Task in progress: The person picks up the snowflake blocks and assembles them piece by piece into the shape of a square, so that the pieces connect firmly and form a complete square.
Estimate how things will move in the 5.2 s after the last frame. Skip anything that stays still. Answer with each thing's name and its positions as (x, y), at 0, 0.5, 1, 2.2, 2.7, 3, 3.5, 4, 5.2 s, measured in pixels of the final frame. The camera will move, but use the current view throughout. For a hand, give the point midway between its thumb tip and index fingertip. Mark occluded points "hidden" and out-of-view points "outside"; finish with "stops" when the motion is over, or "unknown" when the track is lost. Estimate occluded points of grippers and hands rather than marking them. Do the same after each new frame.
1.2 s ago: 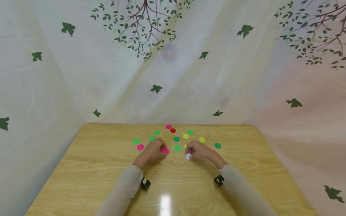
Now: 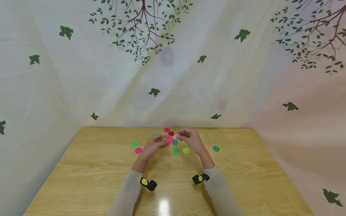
pink snowflake block: (170, 140) (171, 139) (172, 138) (164, 138) (162, 137) (163, 138) (163, 137) (164, 138) (167, 140)
white snowflake block: (177, 137) (176, 135) (176, 135) (169, 135) (166, 134) (168, 135) (167, 135) (168, 136) (171, 138)
light green snowflake block: (176, 152) (176, 152) (176, 152) (176, 152) (176, 152) (175, 151) (175, 151) (177, 141) (176, 136)
left hand: (169, 139) (171, 136) (172, 135) (165, 135) (163, 134) (164, 134) (163, 134) (165, 135) (167, 138)
right hand: (177, 135) (177, 134) (177, 134) (175, 138) (176, 150) (176, 151) (176, 152) (178, 140) (177, 135)

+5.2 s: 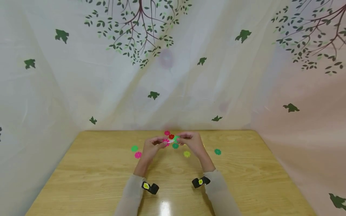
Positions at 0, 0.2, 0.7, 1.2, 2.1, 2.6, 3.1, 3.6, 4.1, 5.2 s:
pink snowflake block: (167, 142) (166, 142) (166, 142) (166, 142) (165, 143) (160, 142) stops
white snowflake block: (171, 141) (171, 141) (171, 141) (171, 141) (170, 141) (168, 141) (165, 142) (162, 143) stops
light green snowflake block: (176, 139) (175, 139) (176, 139) (175, 140) (175, 139) (172, 141) (170, 141) stops
right hand: (177, 137) (177, 137) (177, 137) (176, 138) (175, 137) (172, 139) (180, 144) (184, 151) stops

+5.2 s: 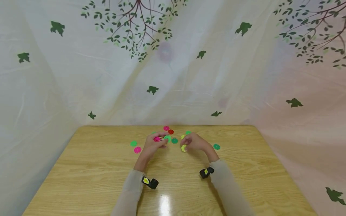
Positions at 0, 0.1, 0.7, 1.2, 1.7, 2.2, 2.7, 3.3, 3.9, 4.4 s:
yellow snowflake block: (184, 148) (183, 146) (176, 136) (175, 136) (174, 136) (174, 137) (174, 136) (172, 137) stops
right hand: (184, 147) (182, 144) (178, 134) (176, 135) (177, 135) (176, 136) (175, 136) (174, 137) (175, 136) (190, 135)

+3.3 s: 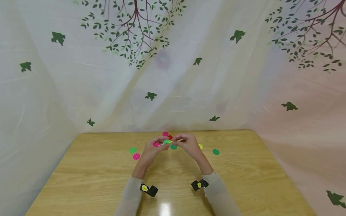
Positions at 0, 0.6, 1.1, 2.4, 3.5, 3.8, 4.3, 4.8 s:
yellow snowflake block: (201, 146) (201, 146) (201, 146) (199, 147) (183, 143) (179, 141) (176, 141) (176, 142)
right hand: (172, 141) (174, 141) (189, 140) (199, 147) (185, 141) (179, 139) (177, 138) (176, 139)

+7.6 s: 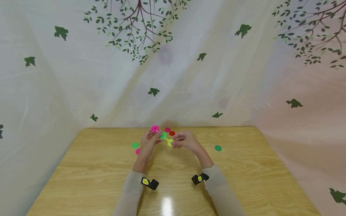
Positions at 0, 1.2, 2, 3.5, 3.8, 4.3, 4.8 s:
pink snowflake block: (155, 129) (163, 131) (163, 131) (163, 130) (164, 130) (168, 131) (167, 130)
light green snowflake block: (163, 136) (165, 143) (164, 143) (164, 143) (165, 143) (168, 143) (168, 143)
yellow snowflake block: (167, 139) (165, 147) (162, 148) (163, 147) stops
yellow snowflake block: (170, 143) (166, 153) (161, 154) (163, 153) stops
dark green snowflake block: (218, 148) (218, 148) (217, 148) (183, 132) (178, 130) (174, 132) (173, 131)
left hand: (161, 129) (167, 132) (166, 130) (166, 129) (166, 129) (170, 130) (169, 128)
right hand: (172, 142) (209, 140) (217, 147) (184, 132) (179, 130) (176, 132) (175, 131)

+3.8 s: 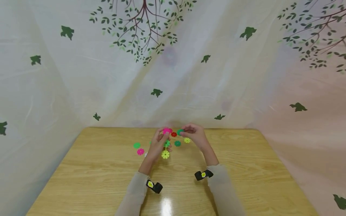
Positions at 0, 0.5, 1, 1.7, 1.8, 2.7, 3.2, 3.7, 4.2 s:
dark green snowflake block: (181, 132) (176, 133) (176, 133) (178, 133) (178, 133) (176, 135) (175, 136) (171, 136) (170, 136)
right hand: (181, 132) (178, 133) (177, 133) (179, 132) (179, 133) (177, 135) (176, 137) (183, 132) (187, 137)

